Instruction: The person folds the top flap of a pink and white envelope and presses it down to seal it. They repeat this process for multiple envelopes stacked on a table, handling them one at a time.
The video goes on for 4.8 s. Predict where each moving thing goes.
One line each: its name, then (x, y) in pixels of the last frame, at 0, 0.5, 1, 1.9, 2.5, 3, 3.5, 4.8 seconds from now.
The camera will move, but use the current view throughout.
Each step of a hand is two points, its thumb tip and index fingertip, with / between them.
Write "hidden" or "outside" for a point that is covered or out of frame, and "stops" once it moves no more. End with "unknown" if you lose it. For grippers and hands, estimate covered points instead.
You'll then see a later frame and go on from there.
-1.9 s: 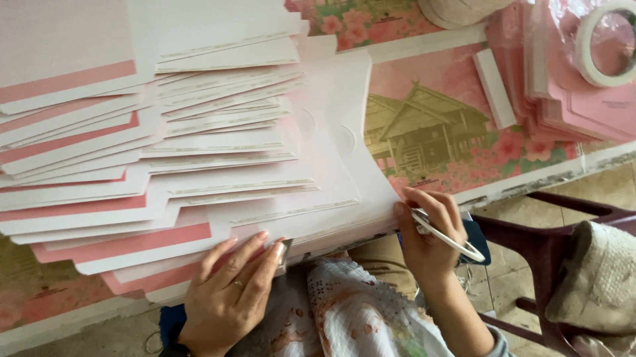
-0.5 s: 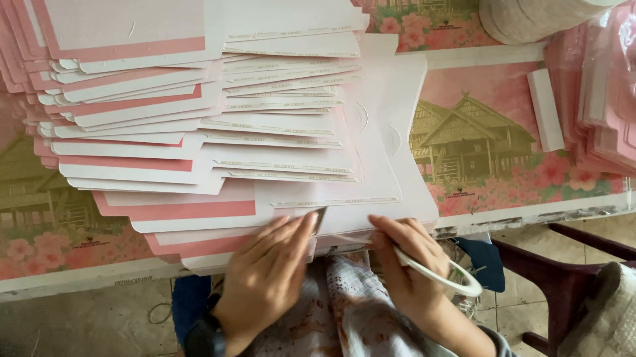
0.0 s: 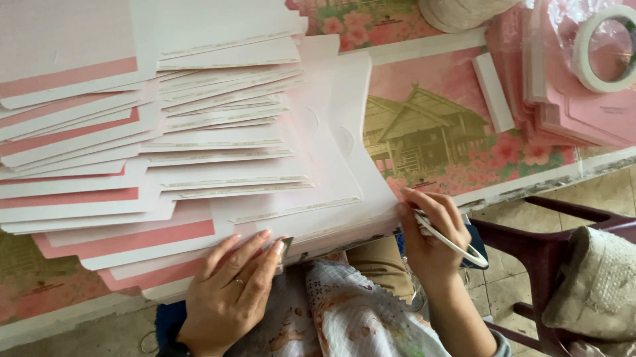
thin white tape roll: (452, 241) (483, 236) (439, 268) (451, 230) (431, 241) (419, 274) (449, 254) (401, 269)
small metal cutter blade: (285, 247) (429, 215) (346, 200) (292, 236) (322, 185) (311, 213) (288, 249) (277, 248)
left hand: (279, 261)/(283, 248) (386, 238)/(418, 221) (362, 249)/(343, 199) (291, 262)/(283, 236) (293, 207)/(315, 184) (295, 247)/(298, 215) (278, 265)/(286, 249) (267, 269)/(272, 247)
right hand: (406, 204)/(410, 193) (427, 194)/(427, 196) (385, 231)/(381, 222) (402, 196)/(406, 189) (399, 235)/(380, 187) (359, 242)/(351, 223) (400, 214)/(405, 203) (342, 239)/(338, 221)

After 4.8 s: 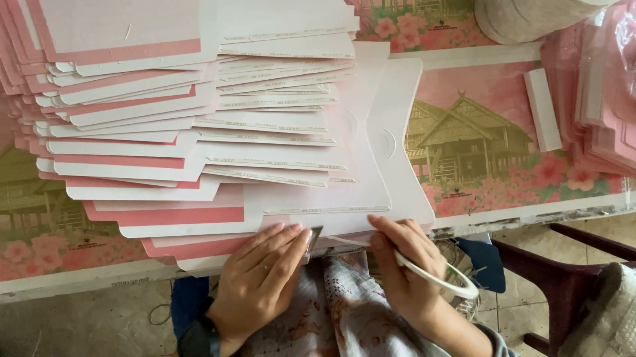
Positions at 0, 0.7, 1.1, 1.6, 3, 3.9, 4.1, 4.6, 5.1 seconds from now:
thin white tape roll: (436, 274) (482, 258) (471, 266) (468, 318) (486, 268) (434, 270) (486, 261) (499, 261) (483, 286)
small metal cutter blade: (313, 237) (391, 236) (372, 190) (387, 222) (351, 180) (327, 241) (325, 241) (455, 229) (390, 207)
bunch of pink and white envelopes: (256, 200) (256, 200) (255, 200) (257, 199) (243, 191) (264, 196) stops
left hand: (301, 256)/(309, 235) (372, 261)/(391, 239) (317, 211)/(361, 188) (375, 246)/(386, 217) (313, 203)/(343, 181) (305, 268)/(325, 238) (313, 252)/(324, 238) (415, 253)/(451, 231) (396, 259)/(390, 207)
right hand: (378, 236)/(375, 218) (437, 214)/(440, 209) (431, 229)/(427, 202) (409, 274)/(406, 263) (454, 254)/(432, 199) (378, 234)/(381, 211) (441, 217)/(448, 207) (453, 218)/(452, 213) (438, 232)/(439, 219)

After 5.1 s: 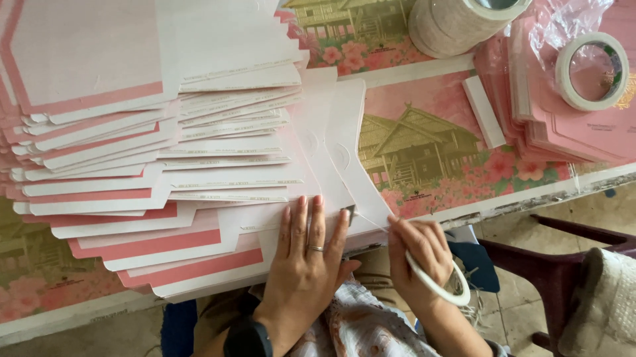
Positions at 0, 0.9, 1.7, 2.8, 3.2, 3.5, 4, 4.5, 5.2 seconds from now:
thin white tape roll: (438, 277) (441, 249) (443, 259) (438, 251) (459, 260) (443, 254) (380, 271) (452, 263) (450, 251)
small metal cutter blade: (350, 213) (287, 248) (340, 214) (316, 237) (397, 222) (337, 212) (274, 255) (283, 249) (284, 250)
left hand: (362, 262)/(349, 212) (280, 258)/(283, 245) (320, 242)/(337, 215) (307, 266)/(309, 238) (354, 243)/(379, 219) (319, 240)/(333, 211) (259, 273)/(267, 252) (278, 264)/(279, 246) (277, 263)/(282, 247)
right hand: (394, 231)/(393, 219) (397, 214)/(403, 205) (401, 233)/(393, 204) (393, 215)/(397, 210) (408, 214)/(417, 217) (404, 220)/(393, 199) (327, 240)/(319, 230) (405, 231)/(409, 224) (406, 213)/(408, 204)

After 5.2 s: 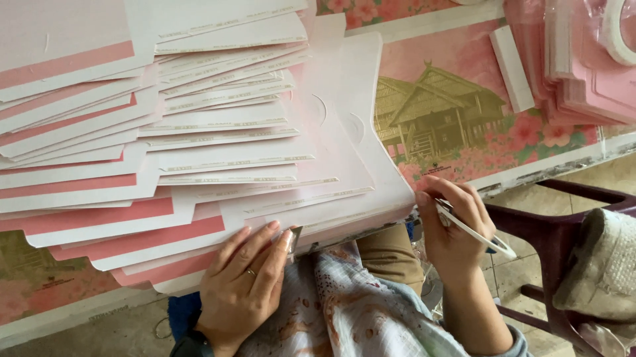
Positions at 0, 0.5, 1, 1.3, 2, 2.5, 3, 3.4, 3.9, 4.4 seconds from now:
thin white tape roll: (477, 232) (495, 237) (465, 248) (431, 244) (468, 223) (452, 239) (457, 267) (410, 246) (469, 217) (466, 241)
small metal cutter blade: (294, 238) (449, 200) (365, 188) (307, 211) (327, 225) (340, 174) (363, 210) (304, 235) (425, 186) (343, 195)
left hand: (287, 252)/(292, 236) (413, 233)/(438, 207) (373, 234)/(357, 189) (289, 245)/(292, 216) (319, 253)/(319, 229) (300, 204)/(326, 179) (352, 238)/(359, 208) (285, 263)/(299, 234) (399, 227)/(419, 190) (321, 227)/(340, 199)
right hand: (426, 191)/(429, 182) (437, 188)/(443, 192) (415, 209)/(417, 194) (368, 220)/(362, 202) (415, 187)/(420, 180) (408, 201)/(402, 179) (393, 231)/(386, 220) (348, 219)/(344, 196) (422, 183)/(418, 178) (416, 207)/(412, 188)

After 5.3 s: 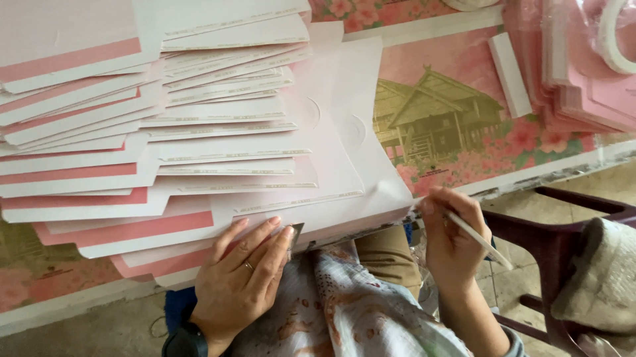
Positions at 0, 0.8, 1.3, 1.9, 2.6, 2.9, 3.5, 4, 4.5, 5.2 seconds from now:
thin white tape roll: (479, 239) (461, 230) (457, 243) (438, 263) (456, 231) (484, 235) (451, 297) (401, 256) (462, 225) (433, 297)
small metal cutter blade: (295, 233) (297, 232) (366, 185) (339, 203) (352, 224) (420, 194) (395, 196) (299, 236) (408, 200) (375, 190)
bunch of pink and white envelopes: (225, 203) (225, 203) (224, 206) (239, 198) (239, 198) (239, 198) (239, 198) (239, 198) (239, 198) (227, 195)
left hand: (287, 252)/(292, 233) (294, 255)/(291, 233) (309, 210)/(357, 188) (310, 234)/(330, 201) (335, 248)/(345, 229) (378, 226)/(410, 202) (387, 228)/(395, 194) (280, 264)/(294, 233) (381, 234)/(405, 208) (370, 231)/(375, 190)
right hand: (430, 203)/(437, 192) (414, 193)/(422, 186) (416, 200)/(408, 199) (379, 232)/(373, 213) (413, 195)/(418, 188) (434, 192)/(438, 191) (404, 256)/(396, 249) (340, 224)/(337, 203) (413, 192)/(408, 188) (381, 255)/(377, 244)

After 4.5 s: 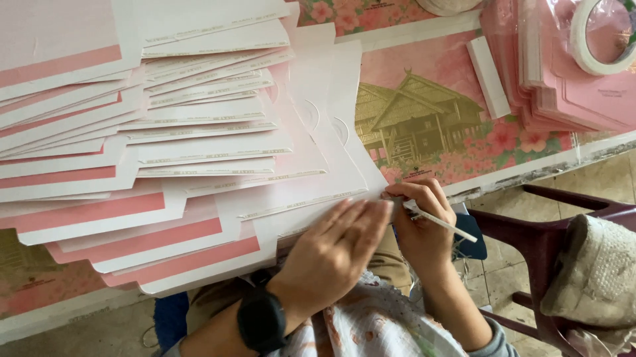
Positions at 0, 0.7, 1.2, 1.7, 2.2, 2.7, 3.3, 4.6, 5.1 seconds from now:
thin white tape roll: (443, 224) (414, 296) (434, 256) (413, 284) (407, 287) (398, 267) (447, 237) (422, 290) (440, 238)
small metal cutter blade: (389, 201) (358, 193) (285, 192) (375, 206) (369, 205) (262, 225) (289, 242) (332, 209) (285, 238)
bunch of pink and white envelopes: (231, 204) (210, 201) stops
left hand: (365, 236)/(385, 209) (355, 233)/(357, 192) (303, 226)/(283, 186) (383, 273)/(377, 197) (381, 265)/(367, 198) (266, 253)/(248, 225) (282, 243)/(286, 238) (316, 241)/(327, 207) (265, 268)/(282, 239)
right hand: (396, 194)/(390, 190) (363, 256)/(359, 246) (377, 254)/(356, 242) (372, 298)/(360, 312) (364, 301)/(354, 312) (337, 237)/(316, 224) (398, 199)/(398, 189) (366, 244)/(354, 228) (392, 199)/(397, 186)

